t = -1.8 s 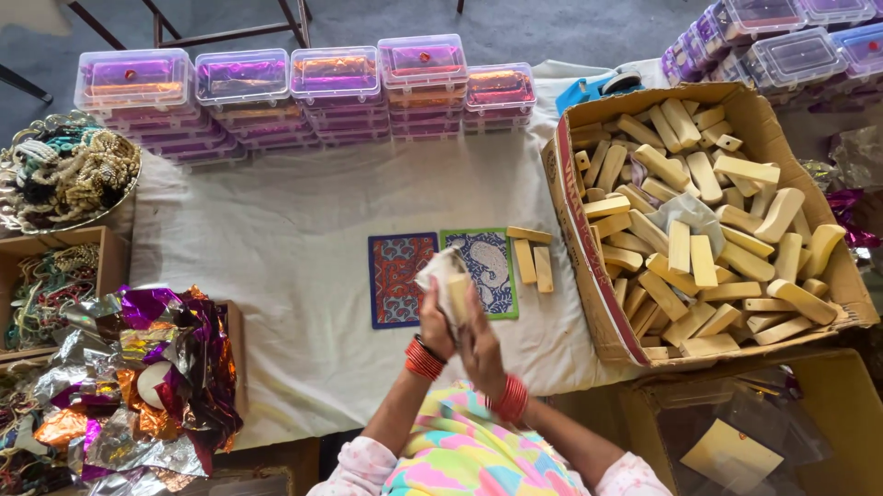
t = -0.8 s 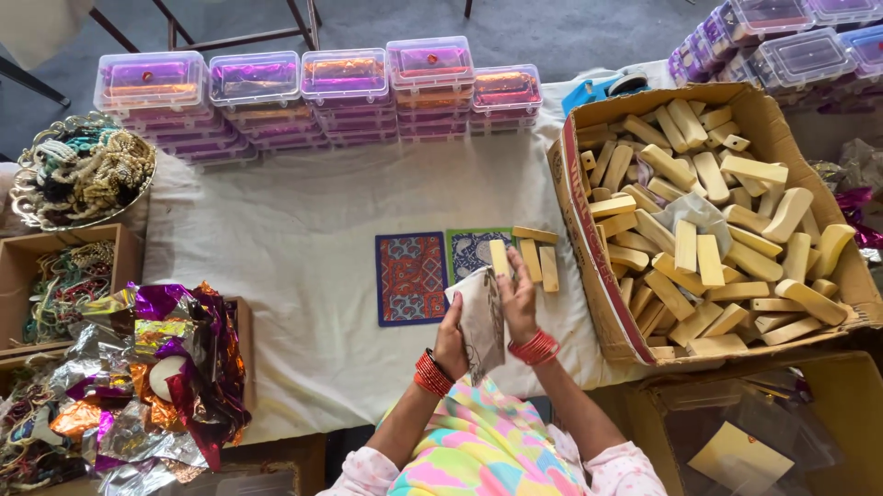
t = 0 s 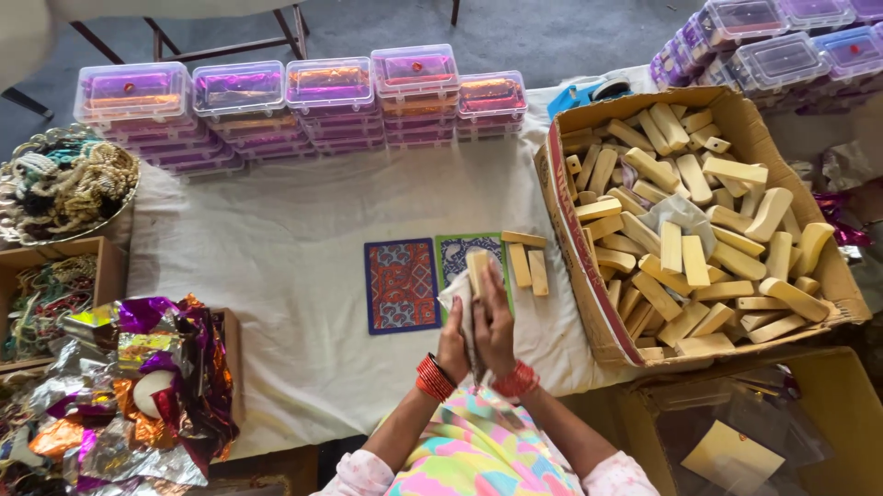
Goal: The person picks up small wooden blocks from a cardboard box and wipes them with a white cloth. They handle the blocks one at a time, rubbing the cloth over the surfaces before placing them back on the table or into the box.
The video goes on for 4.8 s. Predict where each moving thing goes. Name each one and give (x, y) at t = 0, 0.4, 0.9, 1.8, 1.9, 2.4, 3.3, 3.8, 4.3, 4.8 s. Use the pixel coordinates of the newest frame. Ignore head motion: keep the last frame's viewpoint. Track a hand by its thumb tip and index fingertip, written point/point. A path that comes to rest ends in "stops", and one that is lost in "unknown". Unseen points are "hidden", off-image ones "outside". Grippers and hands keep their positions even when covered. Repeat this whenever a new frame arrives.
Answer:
white cloth: (462, 300) (430, 281) (457, 309) (429, 278) (432, 281) (425, 284) (459, 301) (430, 280) (428, 282) (433, 325)
small wooden block: (479, 273) (451, 322) (493, 263) (447, 319) (452, 306) (446, 327) (476, 277) (449, 303) (446, 324) (489, 282)
left hand: (450, 300)/(474, 288) (412, 270)/(443, 259) (435, 290)/(462, 280) (408, 272)/(437, 258) (420, 280)/(448, 271) (406, 281)/(431, 269) (451, 295)/(476, 286) (418, 281)/(445, 270) (408, 277)/(438, 269) (414, 306)/(443, 300)
right hand: (476, 304)/(481, 271) (457, 345)/(461, 310) (496, 283)/(509, 253) (458, 344)/(456, 312) (461, 337)/(460, 305) (458, 353)/(456, 321) (479, 311)/(488, 276) (462, 331)/(465, 300) (456, 352)/(462, 319) (498, 293)/(491, 278)

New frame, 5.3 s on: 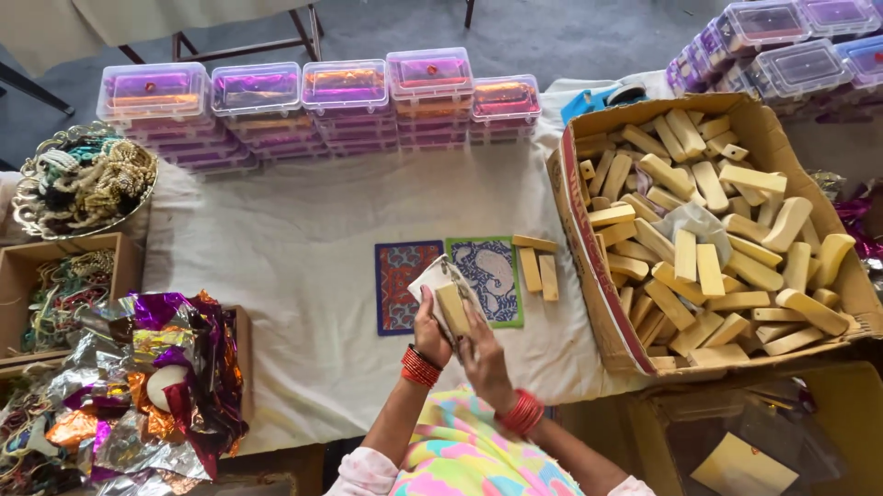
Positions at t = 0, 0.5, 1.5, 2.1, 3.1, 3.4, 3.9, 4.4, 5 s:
white cloth: (437, 285) (456, 297) (452, 291) (448, 286) (450, 281) (479, 310) (474, 300) (462, 283) (460, 277)
small wooden block: (453, 309) (472, 279) (467, 307) (464, 322) (469, 303) (497, 269) (495, 281) (488, 303) (473, 294)
left hand: (423, 286)/(450, 277) (444, 291)/(472, 280) (438, 292)/(466, 283) (434, 287)/(463, 278) (436, 281)/(470, 277) (471, 301)/(497, 288) (465, 298)/(491, 291) (449, 283)/(478, 275) (445, 282)/(480, 277)
right hand: (468, 333)/(470, 299) (482, 306)/(488, 276) (479, 330)/(480, 306) (474, 339)/(478, 307) (476, 331)/(480, 299) (499, 297)/(508, 263) (499, 312)/(510, 277) (495, 330)/(504, 299) (489, 326)/(492, 298)

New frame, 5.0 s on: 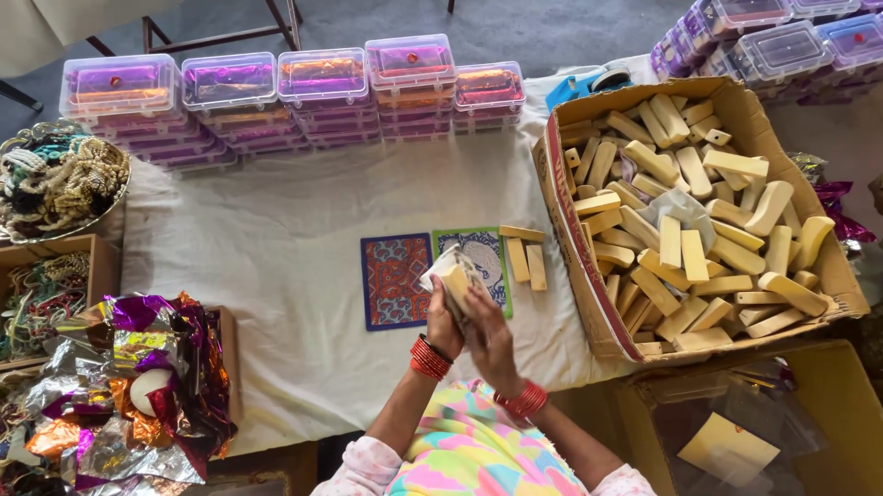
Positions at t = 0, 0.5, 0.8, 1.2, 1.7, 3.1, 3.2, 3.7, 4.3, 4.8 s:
white cloth: (444, 271) (468, 303) (437, 270) (441, 269) (475, 305) (460, 304) (463, 308) (450, 301) (443, 300) (436, 305)
small wooden block: (457, 288) (476, 262) (462, 302) (461, 285) (496, 249) (474, 263) (479, 260) (469, 293) (477, 302) (542, 287)
left hand: (429, 277)/(464, 270) (456, 291)/(484, 280) (420, 272)/(452, 262) (425, 272)/(458, 260) (453, 288)/(478, 278) (447, 294)/(473, 284) (448, 294)/(476, 284) (439, 296)/(470, 292) (422, 285)/(450, 278) (418, 287)/(438, 277)
right hand: (475, 319)/(476, 290) (486, 296)/(484, 270) (473, 331)/(469, 309) (475, 322)/(472, 300) (509, 266)/(511, 247) (479, 293)/(486, 261) (483, 288)/(493, 255) (473, 311)/(479, 280) (481, 315)/(485, 291) (533, 268)/(530, 248)

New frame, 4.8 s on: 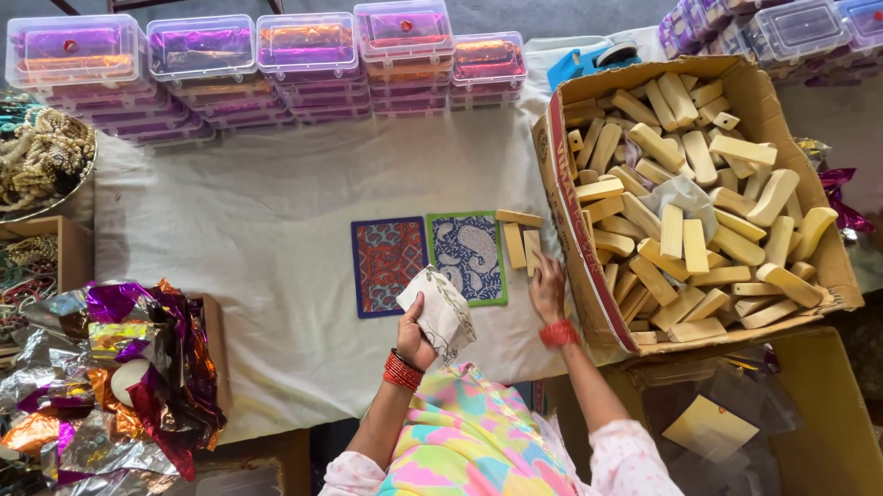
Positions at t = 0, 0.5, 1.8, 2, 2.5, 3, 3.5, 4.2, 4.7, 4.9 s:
white cloth: (439, 311) (414, 301) (431, 274) (430, 274) (438, 278) (442, 280) (480, 319) (461, 303) (447, 286) (474, 317)
small wooden block: (542, 280) (556, 299) stops
small wooden block: (519, 218) (512, 207) (456, 300) (457, 301) (455, 326) (466, 299) (506, 258) (479, 293) (465, 330) (491, 279)
left hand: (419, 293)/(441, 281) (389, 287)/(413, 274) (415, 281)/(447, 265) (419, 282)/(450, 267) (415, 279)/(449, 266) (429, 284)/(460, 275) (455, 302)/(487, 289) (451, 301)/(481, 289) (425, 288)/(458, 274) (461, 309)/(490, 292)
right hand: (538, 268)/(536, 247) (517, 203)/(510, 199) (464, 321)/(473, 289) (460, 326)/(472, 293) (461, 344)/(475, 309) (470, 326)/(482, 293) (503, 272)/(518, 240) (483, 322)/(485, 289) (475, 352)/(474, 321) (492, 308)/(497, 276)

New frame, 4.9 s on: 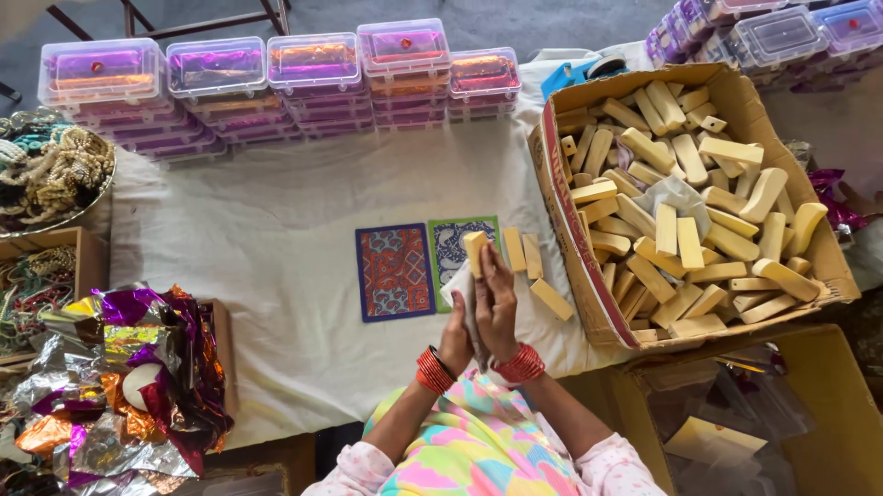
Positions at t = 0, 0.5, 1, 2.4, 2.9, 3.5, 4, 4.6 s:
white cloth: (464, 299) (440, 270) (434, 269) (455, 293) (464, 291) (450, 284) (435, 268) (435, 269)
small wooden block: (476, 255) (461, 288) (449, 316) (480, 269) (480, 264) (467, 280) (452, 311) (457, 310)
left hand: (450, 290)/(479, 276) (426, 276)/(456, 264) (409, 266)/(441, 253) (430, 277)/(462, 265) (455, 287)/(485, 279) (440, 287)/(469, 279) (412, 265)/(442, 253) (410, 267)/(440, 254)
right hand: (478, 284)/(482, 251) (468, 315)/(470, 284) (458, 335)/(458, 305) (496, 275)/(487, 253) (486, 290)/(485, 265) (475, 306)/(477, 276) (461, 330)/(467, 298) (459, 327)/(469, 299)

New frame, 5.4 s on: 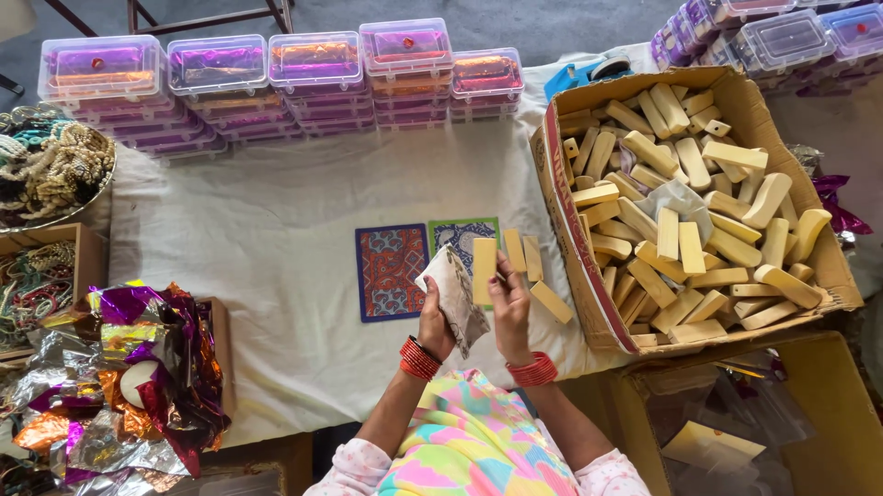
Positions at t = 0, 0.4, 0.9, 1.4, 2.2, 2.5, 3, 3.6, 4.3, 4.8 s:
white cloth: (451, 293) (449, 285) (432, 269) (436, 266) (454, 287) (462, 293) (437, 274) (430, 266) (456, 279) (432, 264)
small wooden block: (484, 271) (462, 272) (446, 312) (452, 300) (476, 270) (502, 262) (455, 292) (453, 294) (474, 270) (448, 303)
left hand: (427, 276)/(460, 265) (437, 281)/(466, 268) (410, 266)/(443, 256) (417, 262)/(453, 256) (440, 278)/(473, 271) (437, 272)/(472, 267) (420, 268)/(453, 261) (414, 267)/(443, 255) (443, 277)/(473, 267) (410, 264)/(443, 253)
right hand: (492, 281)/(495, 255) (472, 291)/(471, 262) (456, 327)/(459, 296) (458, 323)/(466, 291) (475, 300)/(480, 269) (502, 267)/(513, 244) (465, 308)/(466, 281) (463, 316)/(466, 284) (481, 289)/(492, 256) (457, 321)/(464, 288)

